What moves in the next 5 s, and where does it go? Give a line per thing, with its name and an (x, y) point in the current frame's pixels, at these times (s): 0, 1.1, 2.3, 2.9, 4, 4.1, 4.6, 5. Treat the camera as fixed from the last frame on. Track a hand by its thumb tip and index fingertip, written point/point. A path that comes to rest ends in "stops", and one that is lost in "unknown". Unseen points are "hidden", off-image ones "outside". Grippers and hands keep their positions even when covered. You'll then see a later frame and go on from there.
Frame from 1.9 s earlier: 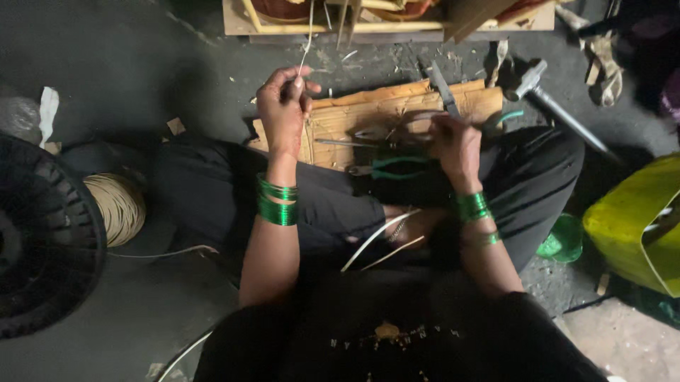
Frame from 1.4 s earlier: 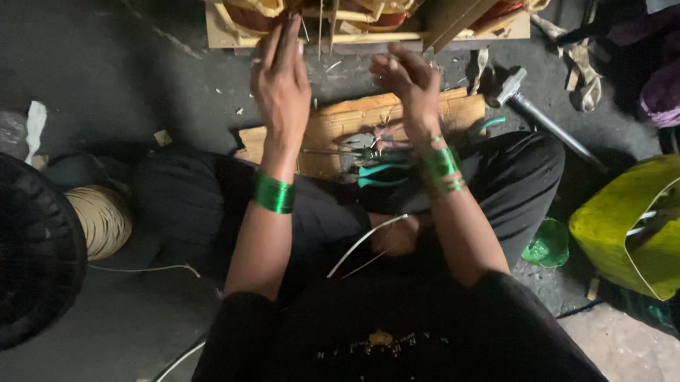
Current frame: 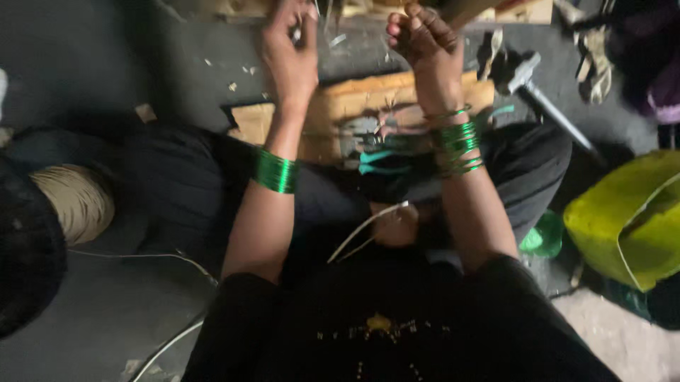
green-handled cutting pliers: (376, 162) (369, 136) (329, 98) (443, 158) (405, 144) (406, 144) (405, 161) (330, 119)
long white insulating sleeve: (361, 226) (361, 226) (361, 226) (349, 242) (352, 211) (353, 209) (356, 219) (352, 205)
thin coil lead wire: (300, 21) (295, 46) (305, 70) hidden (294, 47) stops
left hand: (310, 9)/outside (296, 74)/(307, 85) (313, 89)/(318, 104) (380, 212)/(379, 193) (379, 134)/(391, 108) (379, 137)/(393, 109) (378, 164)/(401, 130) (366, 139)/(381, 121)
right hand: (420, 22)/(410, 13) (363, 145)/(361, 122) (331, 108)/(329, 86) (427, 168)/(433, 160) (402, 157)/(399, 121) (404, 157)/(399, 120) (394, 173)/(386, 149) (388, 105)/(382, 97)

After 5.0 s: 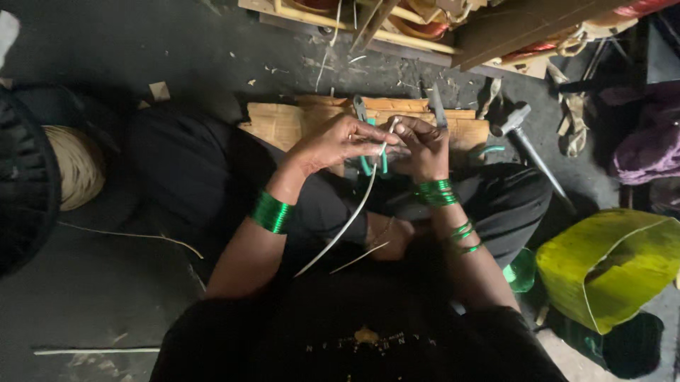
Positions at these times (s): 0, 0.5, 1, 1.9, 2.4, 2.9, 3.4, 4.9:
thin coil lead wire: (327, 55) (342, 33) (341, 46) (344, 46) (346, 44) (347, 35) stops
short white sleeve piece: hidden (363, 118) (341, 108) (333, 102) (345, 79) (348, 61) (350, 46) (351, 64)
left hand: (376, 152)/(392, 138) (337, 34)/(343, 33) (343, 46)/(348, 54) (347, 43)/(352, 53) (351, 43)/(351, 51) (353, 42)/(352, 41) (355, 43)/(358, 44) (354, 57)/(357, 59)
right hand: (398, 126)/(393, 119) (366, 119)/(362, 115) (345, 111)/(342, 107) (335, 109)/(333, 109) (346, 89)/(348, 84) (351, 66)/(369, 61) (352, 65)/(354, 63) (354, 82)/(345, 94)

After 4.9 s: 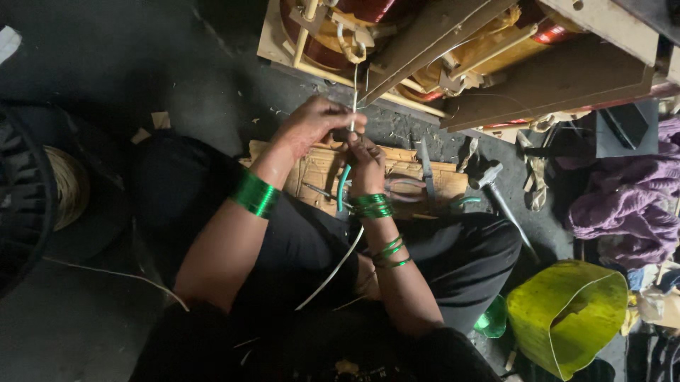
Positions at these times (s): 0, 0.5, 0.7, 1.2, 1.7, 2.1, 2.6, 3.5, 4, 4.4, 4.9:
thin coil lead wire: (355, 93) (351, 100) (349, 99) (354, 82) (361, 76) (363, 74) (352, 76) (344, 72) (346, 74) (343, 67) (348, 67)
short white sleeve piece: (353, 119) (353, 83) (352, 81) (354, 71) hidden hidden hidden hidden hidden (339, 61) (348, 59)
left hand: (357, 114)/(360, 116) (353, 70)/(350, 79) (358, 99)/(356, 101) (364, 76)/(366, 81) (367, 64)/(370, 65) (368, 59)/(371, 56) (358, 69)/(354, 58) (359, 69)/(353, 65) (346, 62)/(336, 55) (345, 56)/(343, 59) (355, 79)/(351, 64)
right hand: (353, 134)/(343, 143) (344, 131)/(341, 147) (346, 132)/(341, 149) (373, 134)/(367, 144) (397, 112)/(392, 126) (403, 105)/(396, 118) (398, 85)/(390, 87) (415, 89)/(409, 84) (411, 83)/(407, 77) stops

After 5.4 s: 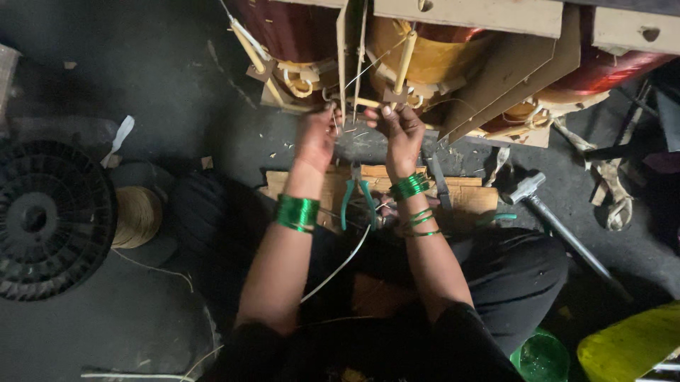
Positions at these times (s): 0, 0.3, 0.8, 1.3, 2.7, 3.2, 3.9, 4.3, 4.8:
left hand: (334, 98)/(337, 94) (339, 106)/(332, 102) (325, 95)/(327, 99) (328, 102)/(322, 96) (327, 95)/(332, 101) (330, 109)/(322, 105) (333, 105)/(323, 100) (326, 89)/(332, 96) (332, 114)/(318, 120)

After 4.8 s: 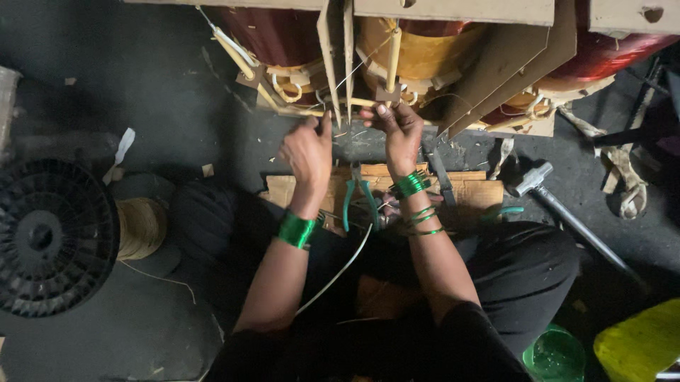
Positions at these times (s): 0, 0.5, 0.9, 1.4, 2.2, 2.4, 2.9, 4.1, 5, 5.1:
left hand: (329, 114)/(316, 120) (321, 106)/(318, 104) (324, 105)/(327, 106) (319, 99)/(318, 97) (323, 98)/(326, 100) (324, 104)/(325, 102) (315, 92)/(320, 95) (322, 109)/(320, 112) (318, 97)/(323, 106) (316, 94)/(325, 101)

